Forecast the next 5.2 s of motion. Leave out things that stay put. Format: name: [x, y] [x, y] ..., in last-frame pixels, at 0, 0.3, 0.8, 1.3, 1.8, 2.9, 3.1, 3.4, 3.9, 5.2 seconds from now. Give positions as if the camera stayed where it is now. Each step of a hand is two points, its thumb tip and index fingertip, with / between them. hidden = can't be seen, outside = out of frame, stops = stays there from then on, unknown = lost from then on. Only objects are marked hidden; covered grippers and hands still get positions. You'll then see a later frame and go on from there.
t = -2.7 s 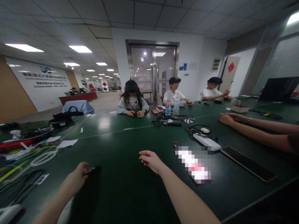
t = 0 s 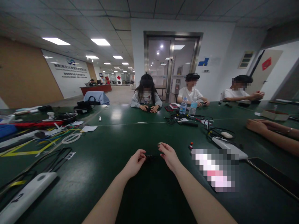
small black device: [149, 157] [149, 158] [150, 157] [149, 158] [151, 157] [87, 164] stops
small silver metal piece: [159, 145] [167, 143] [154, 149] hidden hidden hidden hidden hidden hidden hidden
left hand: [144, 159]/[146, 153] [144, 159]/[146, 154] [145, 157]/[148, 154] [148, 157]/[151, 154] [148, 156]/[149, 157] [81, 165]/[83, 165] [81, 165]/[83, 166] [80, 166]/[82, 167] [80, 166]/[81, 168] [81, 165]/[83, 166]
right hand: [160, 145]/[159, 144] [169, 142]/[168, 141] [156, 150]/[156, 147] [151, 158]/[149, 153] [156, 150]/[153, 149] stops

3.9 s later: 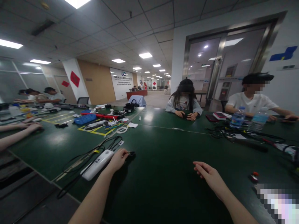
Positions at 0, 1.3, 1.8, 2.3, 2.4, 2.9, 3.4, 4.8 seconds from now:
small black device: [132, 154] [132, 155] [132, 155] [132, 155] [132, 155] [132, 156] [142, 155] [187, 172]
left hand: [128, 154]/[128, 155] [128, 153]/[129, 154] [129, 154]/[129, 155] [129, 153]/[129, 155] [130, 154]/[129, 155] [130, 154]/[130, 154] [139, 159]/[142, 151] [185, 177]/[188, 164]
right hand: [198, 166]/[194, 164] [197, 165]/[194, 163] [197, 166]/[193, 163] [197, 166]/[193, 164] [197, 166]/[193, 164] [198, 167]/[193, 164] [197, 166]/[192, 164] [189, 177]/[186, 174]

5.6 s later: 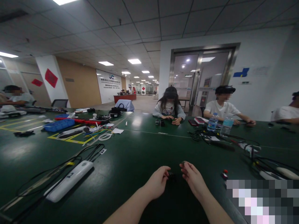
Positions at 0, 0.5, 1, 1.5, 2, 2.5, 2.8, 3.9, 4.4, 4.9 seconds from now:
small black device: [171, 176] [171, 176] [172, 176] [171, 177] [170, 176] [170, 177] [171, 175] [117, 160] stops
small silver metal piece: [183, 163] [187, 163] [184, 163] [181, 164] [177, 165] hidden hidden hidden hidden hidden
left hand: [166, 179]/[170, 170] [166, 179]/[171, 171] [165, 179]/[170, 170] [165, 179]/[170, 170] [166, 174]/[169, 169] [170, 177]/[172, 173] [169, 176]/[171, 175] [114, 160]/[114, 160] stops
right hand: [185, 163]/[183, 162] [188, 162]/[187, 162] [188, 161]/[189, 162] [189, 161]/[189, 162] [178, 166]/[178, 164] [171, 176]/[169, 172] [174, 170]/[171, 168] [180, 166]/[176, 166] stops

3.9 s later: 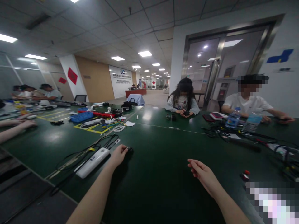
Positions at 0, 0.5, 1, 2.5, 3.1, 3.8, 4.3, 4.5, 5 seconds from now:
small black device: [129, 150] [129, 151] [129, 150] [128, 149] [124, 148] [123, 149] [134, 151] [149, 153] [182, 167]
left hand: [127, 150]/[127, 150] [127, 151]/[128, 149] [128, 151]/[128, 149] [125, 153]/[129, 150] [121, 151]/[123, 148] [120, 151]/[121, 148] [131, 153]/[132, 150] [146, 157]/[149, 154] [176, 171]/[180, 168]
right hand: [192, 161]/[188, 161] [192, 162]/[188, 160] [191, 163]/[188, 160] [192, 163]/[188, 161] [192, 163]/[188, 161] [192, 163]/[187, 161] [192, 164]/[187, 161] [192, 164]/[187, 161] [187, 168]/[183, 162]

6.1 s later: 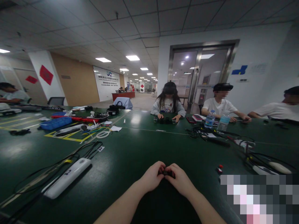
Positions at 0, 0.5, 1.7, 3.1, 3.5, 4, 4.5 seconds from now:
small black device: [166, 172] [167, 170] [165, 168] [138, 161] [111, 158] stops
left hand: [163, 176]/[165, 168] [163, 177]/[165, 167] [161, 164]/[164, 165] [136, 162]/[137, 162] [108, 160]/[108, 159] stops
right hand: [166, 176]/[164, 173] [171, 165]/[169, 163] [168, 171]/[167, 168] [175, 166]/[172, 162] stops

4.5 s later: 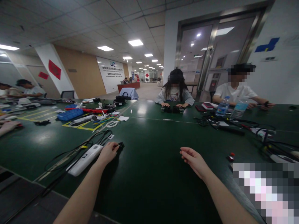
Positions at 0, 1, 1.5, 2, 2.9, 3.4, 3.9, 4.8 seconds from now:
small black device: [121, 146] [121, 146] [120, 147] [119, 146] [150, 146] [170, 155] [173, 160] [173, 157]
left hand: [118, 146]/[118, 147] [118, 146]/[119, 146] [119, 144]/[116, 142] [119, 149]/[117, 140] [146, 149]/[150, 142] [167, 160]/[174, 155] [169, 163]/[175, 161] [168, 163]/[173, 154]
right hand: [183, 152]/[180, 149] [182, 152]/[180, 149] [184, 152]/[181, 149] [184, 152]/[182, 149] [186, 152]/[183, 149] [181, 153]/[179, 150] [176, 161]/[174, 159] [183, 150]/[181, 148]

